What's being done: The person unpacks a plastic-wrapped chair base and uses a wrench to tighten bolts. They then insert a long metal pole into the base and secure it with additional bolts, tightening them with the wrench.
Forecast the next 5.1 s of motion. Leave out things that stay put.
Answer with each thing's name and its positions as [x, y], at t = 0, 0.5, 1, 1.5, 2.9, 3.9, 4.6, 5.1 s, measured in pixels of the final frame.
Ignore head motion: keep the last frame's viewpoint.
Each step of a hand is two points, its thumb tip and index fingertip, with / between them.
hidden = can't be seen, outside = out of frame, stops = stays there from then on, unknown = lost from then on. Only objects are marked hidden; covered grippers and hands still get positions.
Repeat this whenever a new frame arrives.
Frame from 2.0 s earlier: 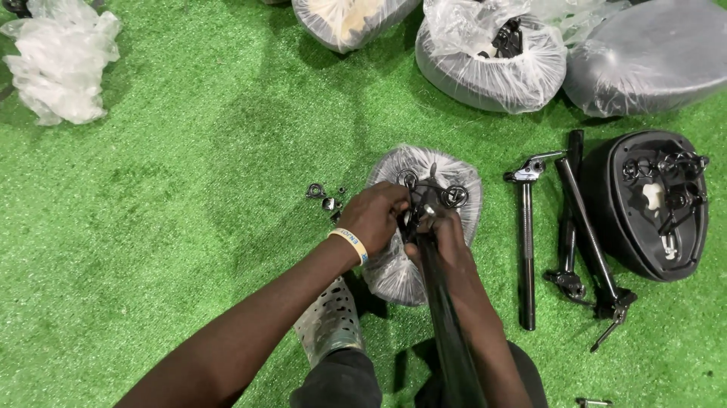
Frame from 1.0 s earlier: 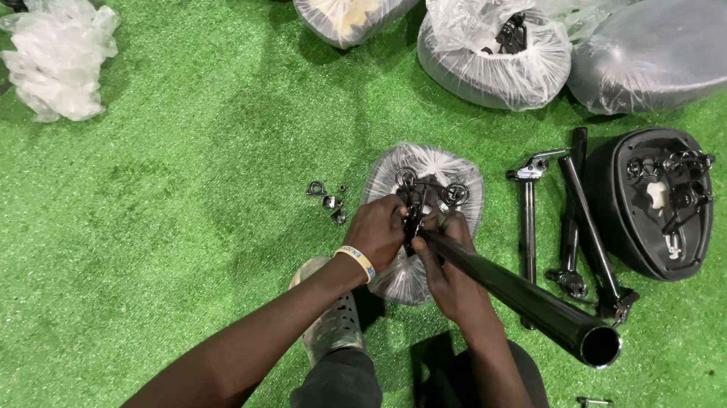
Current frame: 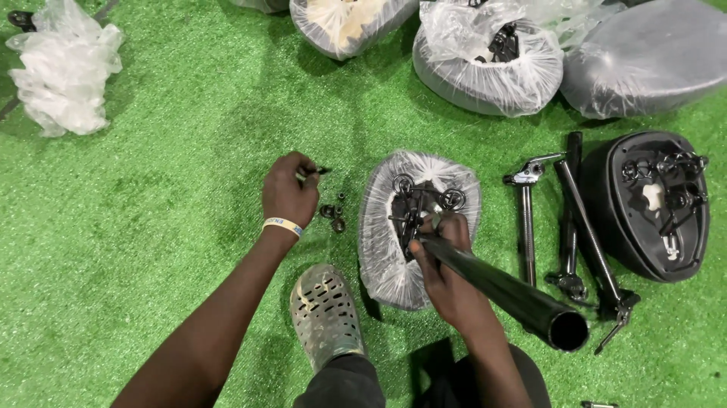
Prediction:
black metal seat post: [494, 283] [479, 261] [466, 312] [479, 308] [420, 256] [428, 273] [432, 294] [412, 278]
black ring-shaped clamp plate: [319, 171] [425, 208] hidden hidden hidden hidden hidden hidden
left hand: [315, 179]/[312, 174] [430, 212]/[427, 208] [425, 224]/[421, 216] [445, 290]/[463, 241] [454, 245]/[447, 236] [442, 249]/[449, 235] [443, 266]/[454, 247] [459, 265]/[449, 241]
right hand: [411, 243]/[423, 233] [421, 242]/[436, 206] [418, 244]/[417, 203] [408, 238]/[419, 222] [465, 267]/[472, 256] [449, 225]/[460, 209] [445, 227]/[447, 219] [446, 224]/[446, 220]

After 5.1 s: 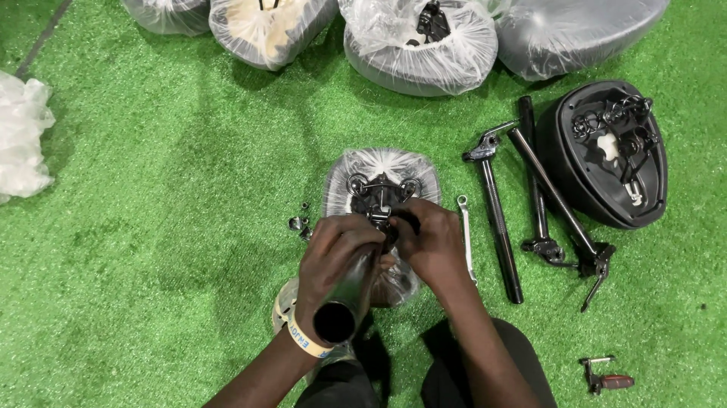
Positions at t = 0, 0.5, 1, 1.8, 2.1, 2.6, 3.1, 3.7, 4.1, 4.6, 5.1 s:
black metal seat post: [356, 283] [430, 301] [413, 285] [377, 312] [405, 317] [399, 315] [397, 316] [392, 319] [337, 317] [345, 321] [359, 319]
left hand: [400, 261]/[384, 240] [396, 272]/[410, 249] [390, 264]/[404, 243] [386, 279]/[394, 262] [385, 280]/[390, 241] [351, 218]/[354, 214] [351, 220]/[358, 219] [353, 222]/[354, 221] [352, 224]/[355, 224] [347, 228]/[348, 227] [346, 229]/[347, 226]
right hand: [396, 220]/[396, 216] [398, 229]/[404, 218] [394, 225]/[392, 222] [397, 217]/[391, 215] [396, 219]/[391, 218] [392, 214]/[393, 217] [387, 215]/[386, 224] [383, 217]/[385, 222] [380, 225]/[379, 224] [379, 232]/[382, 225] [380, 230]/[385, 224]

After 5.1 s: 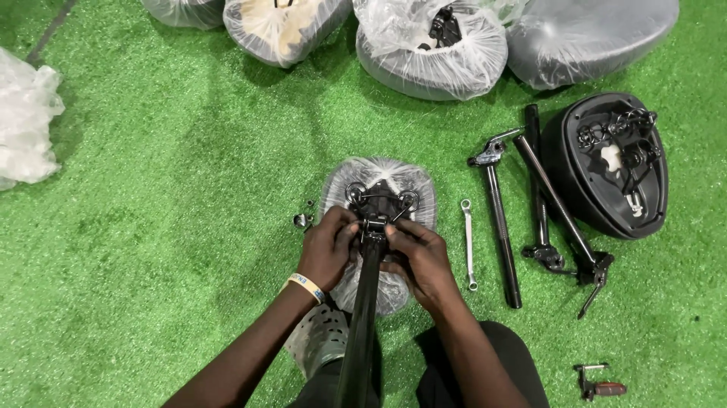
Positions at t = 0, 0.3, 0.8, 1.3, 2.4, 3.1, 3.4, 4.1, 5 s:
black metal seat post: [362, 317] [367, 321] [367, 322] [372, 324] [412, 288] [413, 271] [410, 332] [400, 328] [389, 331]
left hand: [354, 227]/[355, 224] [352, 225]/[357, 224] [352, 221]/[358, 224] [356, 225]/[359, 236] [378, 264]/[383, 242] [381, 264]/[388, 240] [379, 290]/[391, 253] [378, 300]/[387, 259] [306, 214]/[304, 203]
right hand: [389, 229]/[393, 225] [392, 234]/[393, 226] [388, 223]/[390, 224] [383, 233]/[385, 239] [397, 225]/[403, 239] [378, 249]/[380, 238] [392, 227]/[395, 248] [401, 238]/[398, 234] [419, 218]/[416, 215]

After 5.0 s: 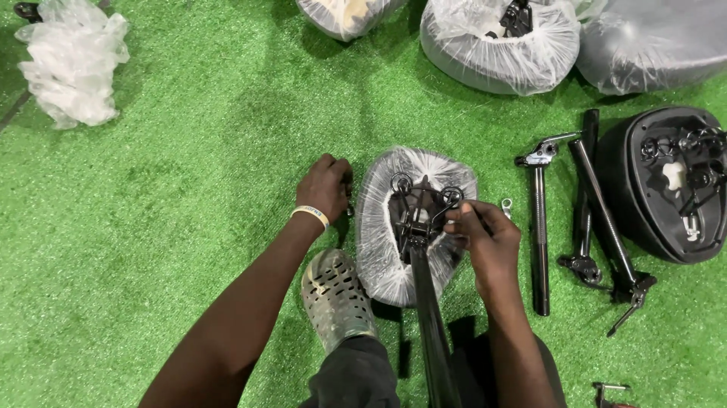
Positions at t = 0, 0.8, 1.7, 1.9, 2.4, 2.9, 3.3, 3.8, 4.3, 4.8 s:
black metal seat post: [428, 317] [428, 317] [428, 317] [428, 317] [428, 317] [421, 313] [425, 314] [418, 312] stops
black clamp cap with bolt: [349, 211] [379, 188] [437, 217] [439, 221] [447, 230] [437, 228] [439, 229] [436, 230] hidden hidden
left hand: [346, 188]/[345, 177] [374, 184]/[378, 173] [393, 196]/[385, 184] [430, 212]/[420, 198] [392, 212]/[389, 207] [394, 218]/[398, 216] [396, 219]/[400, 216] [393, 218]/[398, 218] stops
right hand: [467, 208]/[463, 205] [383, 195]/[383, 181] [430, 227]/[441, 205] [431, 231]/[437, 209] [444, 241]/[446, 223] [434, 239]/[444, 214] [433, 237]/[439, 219] [435, 246]/[440, 226] [472, 235]/[470, 224] [438, 228]/[440, 225]

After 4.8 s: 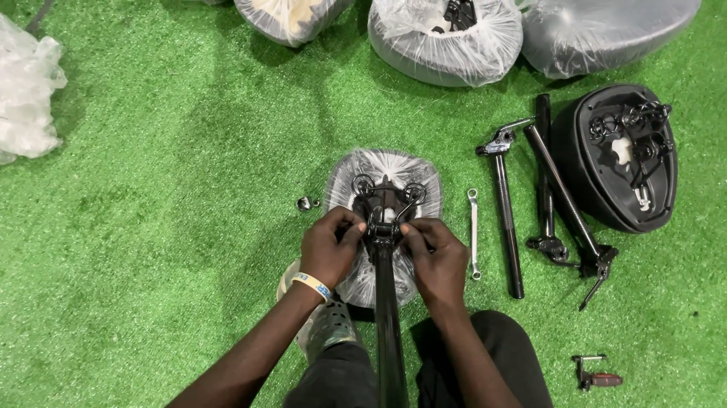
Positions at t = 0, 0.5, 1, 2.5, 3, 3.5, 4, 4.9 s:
black metal seat post: [387, 317] [383, 318] [383, 318] [373, 318] stops
right hand: [402, 230]/[404, 227] [407, 239]/[401, 229] [408, 230]/[397, 241] [405, 231]/[395, 227] [403, 231]/[395, 235] [414, 222]/[404, 239] [401, 226]/[394, 234] [403, 218]/[399, 246]

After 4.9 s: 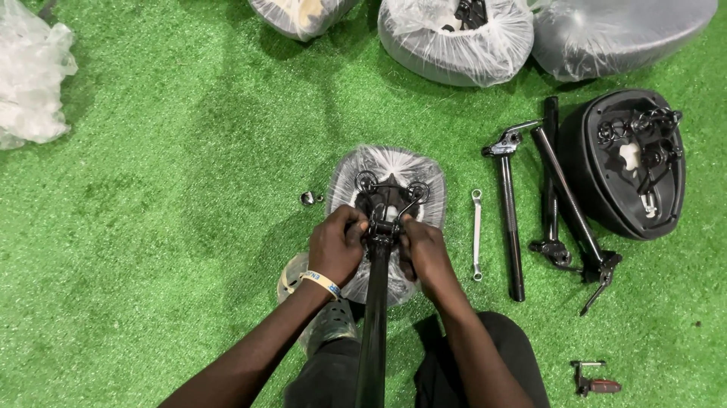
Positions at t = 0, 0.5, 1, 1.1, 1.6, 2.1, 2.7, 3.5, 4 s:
black metal seat post: [375, 317] [381, 314] [398, 318] [404, 316] [401, 318] [405, 317] [408, 317] [396, 319] [395, 320]
black clamp cap: [307, 198] [307, 198] [307, 198] [304, 202] [334, 217] [366, 227] [375, 229] hidden hidden
small metal nut: [319, 198] [319, 198] [319, 198] [319, 198] [319, 198] [319, 198] [319, 198] [321, 205] [357, 225]
left hand: [361, 225]/[361, 225] [364, 223]/[364, 223] [299, 193]/[289, 182] [304, 207]/[296, 192] [336, 223]/[328, 216] [366, 237]/[364, 220] [379, 233]/[373, 222] [317, 210]/[317, 200] [356, 229]/[355, 218]

